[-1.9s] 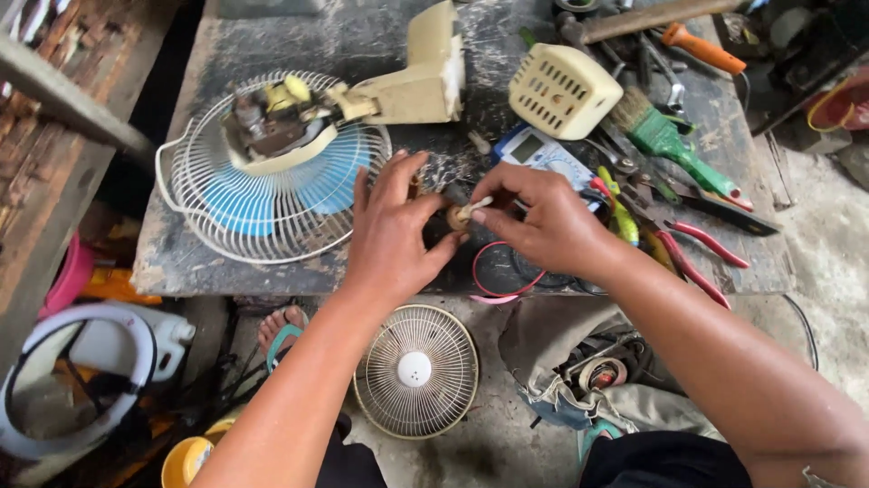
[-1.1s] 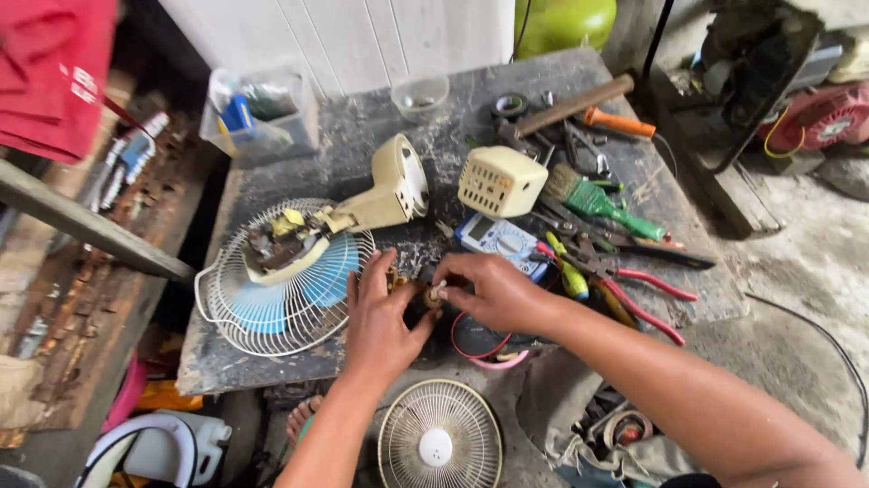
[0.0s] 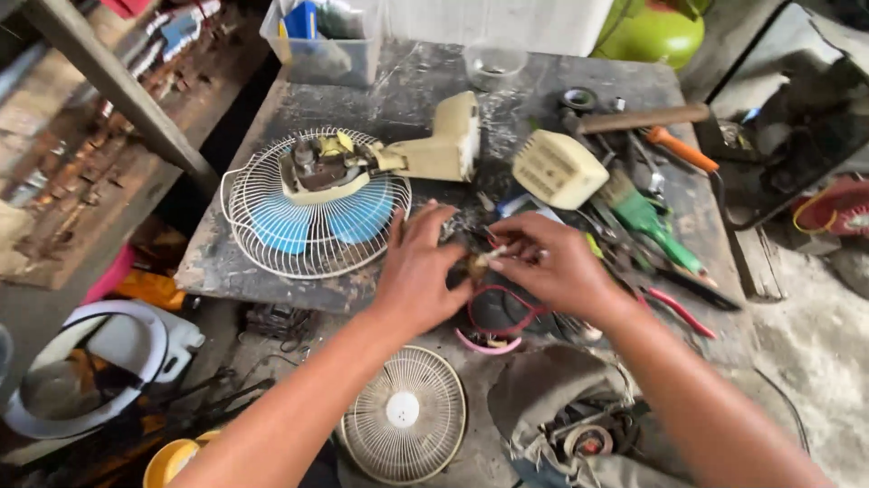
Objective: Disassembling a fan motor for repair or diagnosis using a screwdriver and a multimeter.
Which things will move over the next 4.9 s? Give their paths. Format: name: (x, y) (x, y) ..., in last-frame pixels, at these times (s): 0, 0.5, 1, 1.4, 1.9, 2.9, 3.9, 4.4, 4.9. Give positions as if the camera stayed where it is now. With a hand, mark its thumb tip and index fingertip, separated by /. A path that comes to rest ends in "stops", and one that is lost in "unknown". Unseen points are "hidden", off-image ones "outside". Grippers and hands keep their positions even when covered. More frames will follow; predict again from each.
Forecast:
cream vented motor cover: (558, 169) (558, 169) (558, 169) (561, 191) (596, 165) hidden (554, 208) stops
yellowish gearbox housing: (466, 260) (452, 252) (408, 227) stops
plastic gear with white shaft: (485, 258) (468, 255) (424, 233) (425, 242) stops
clear round plastic tub: (494, 65) (494, 65) (494, 65) (494, 65) (494, 65) (491, 81) (487, 156) stops
blue digital multimeter: (532, 213) (532, 213) (532, 213) (532, 213) (532, 240) (498, 219) stops
left hand: (469, 284)/(463, 256) (465, 271)/(457, 251) (422, 251)/(415, 227) (424, 257)/(417, 238) (420, 256)/(415, 234) stops
right hand: (496, 266)/(492, 230) (461, 205)/(440, 125) (422, 122)/(414, 77) (489, 170)/(489, 143) (517, 213)/(527, 197) (506, 100)/(514, 74) (490, 250)/(488, 230) (514, 248)/(517, 229) (514, 242)/(514, 229)

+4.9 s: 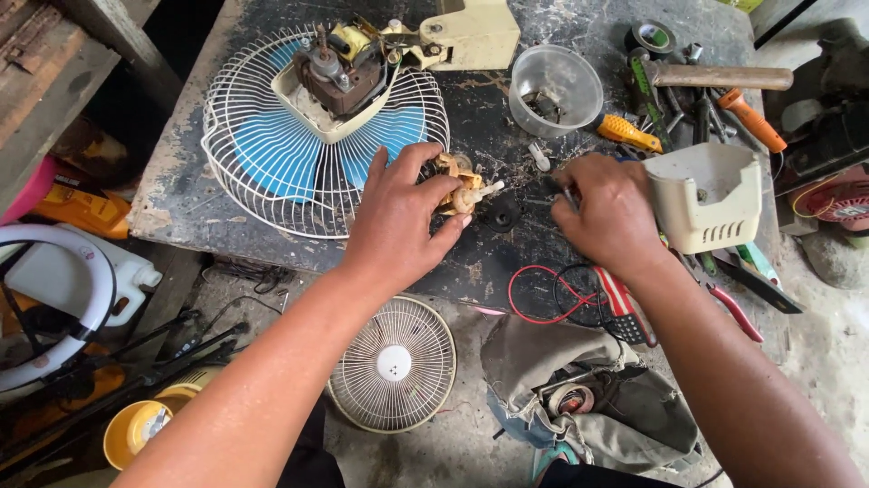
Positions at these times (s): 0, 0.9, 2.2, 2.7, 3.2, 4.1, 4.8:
yellowish gearbox housing: (458, 182) (458, 182) (459, 182) (461, 179) (475, 190) (493, 200) (472, 194)
plastic gear with white shaft: (468, 198) (469, 198) (466, 200) (471, 197) (486, 200) (561, 165) (481, 118)
left hand: (460, 218)/(457, 186) (464, 219)/(462, 185) (460, 219)/(459, 187) (468, 217)/(462, 185) (480, 218)/(479, 186) (502, 220)/(501, 171) (465, 208)/(468, 172)
right hand: (561, 200)/(564, 185) (590, 110)/(575, 102) (573, 103)/(577, 95) (501, 193)/(490, 175) (500, 199)/(493, 195) (561, 177)/(566, 150) (539, 180)/(537, 161)

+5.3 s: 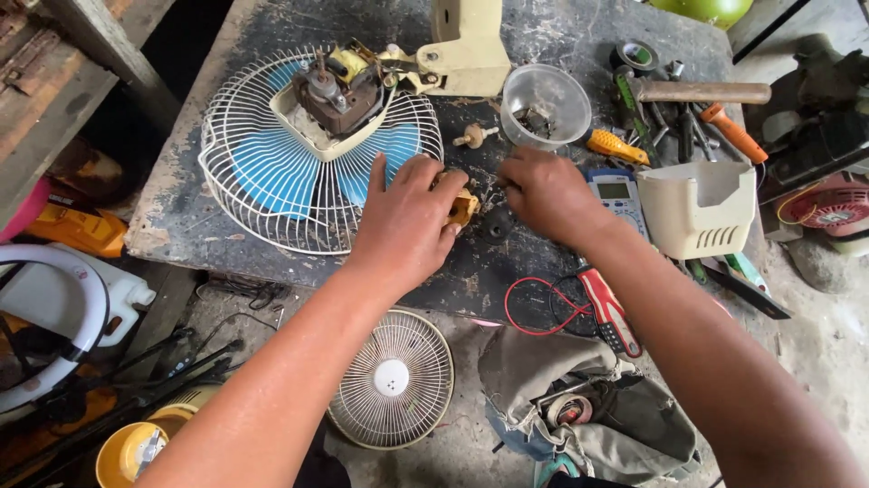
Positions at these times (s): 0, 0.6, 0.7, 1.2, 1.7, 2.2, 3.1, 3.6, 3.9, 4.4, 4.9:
clear round plastic tub: (545, 107) (545, 107) (545, 107) (545, 107) (545, 107) (533, 91) (545, 100) stops
small white plastic knob: (536, 162) (536, 162) (536, 162) (536, 162) (536, 162) (536, 162) (536, 162) (541, 163) (590, 84) (584, 80) (470, 147)
right hand: (513, 189)/(505, 182) (537, 151)/(526, 146) (548, 171)/(544, 172) (517, 178)/(512, 177) (552, 129)/(538, 127) (529, 130)/(522, 117) (557, 96)/(567, 78) (540, 176)/(530, 160) (581, 92)/(589, 85) (583, 94)/(585, 76) (472, 156)/(471, 137)

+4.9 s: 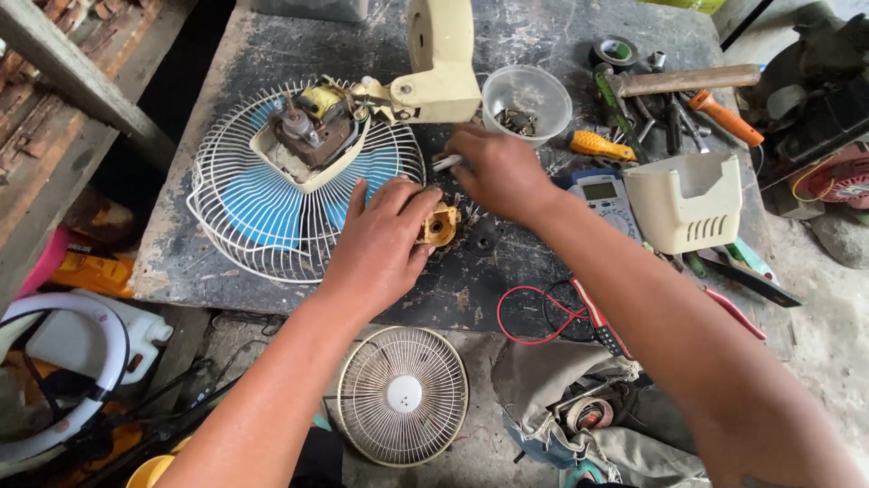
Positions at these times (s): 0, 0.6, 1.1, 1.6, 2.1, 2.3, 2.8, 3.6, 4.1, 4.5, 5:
yellowish gearbox housing: (439, 225) (438, 227) (470, 217) (456, 167) (488, 202) (498, 222) (500, 237) (488, 233) (503, 237) (499, 222) (492, 231)
small white plastic knob: (447, 163) (530, 177) (537, 184) stops
small black round cap: (482, 240) (482, 240) (482, 240) (511, 205) (546, 163) (522, 194) (535, 236) (515, 215) (523, 237) hidden hidden
left hand: (425, 250)/(438, 195) (424, 246)/(436, 203) (461, 226)/(469, 207) (449, 169)/(447, 146) (474, 193)/(470, 175) (488, 208)/(487, 190) (475, 234)/(488, 206) (464, 227)/(472, 203) (483, 234)/(491, 198) (476, 246)/(473, 196) (478, 250)/(476, 202)
right hand: (453, 169)/(450, 152) (558, 184)/(540, 161) (556, 191)/(551, 170) (484, 258)/(474, 242) (550, 175)/(554, 158) (523, 211)/(529, 194) (558, 238)/(550, 225) (541, 228)/(537, 209) (509, 256)/(531, 242) (525, 245)/(525, 227) (525, 252)/(522, 236)

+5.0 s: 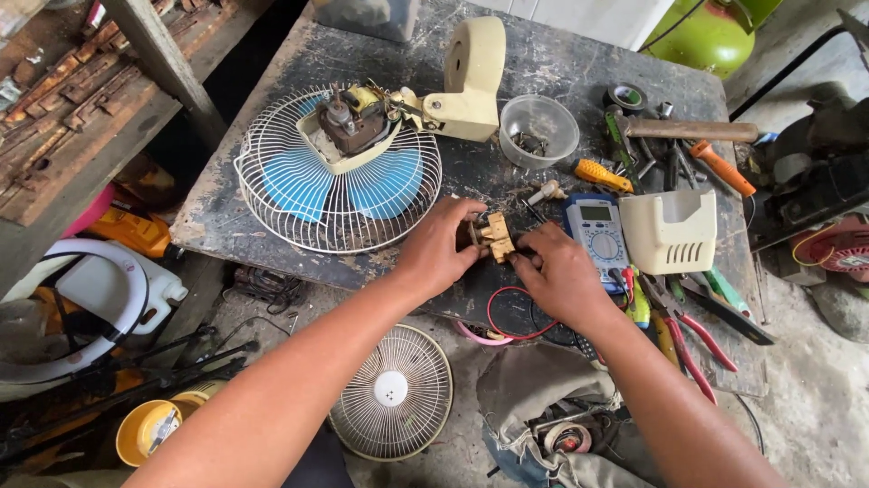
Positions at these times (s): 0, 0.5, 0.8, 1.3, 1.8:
yellowish gearbox housing: (493, 235) (503, 229) (522, 213) (555, 204) (553, 210)
left hand: (478, 248)/(482, 205) (487, 224)/(480, 210) (496, 207)/(487, 190) (432, 205)/(437, 175) (334, 224)/(338, 198)
right hand: (520, 258)/(520, 245) (505, 262)/(517, 236) (551, 225)/(550, 213) (580, 196)/(580, 188) (578, 221)/(580, 195)

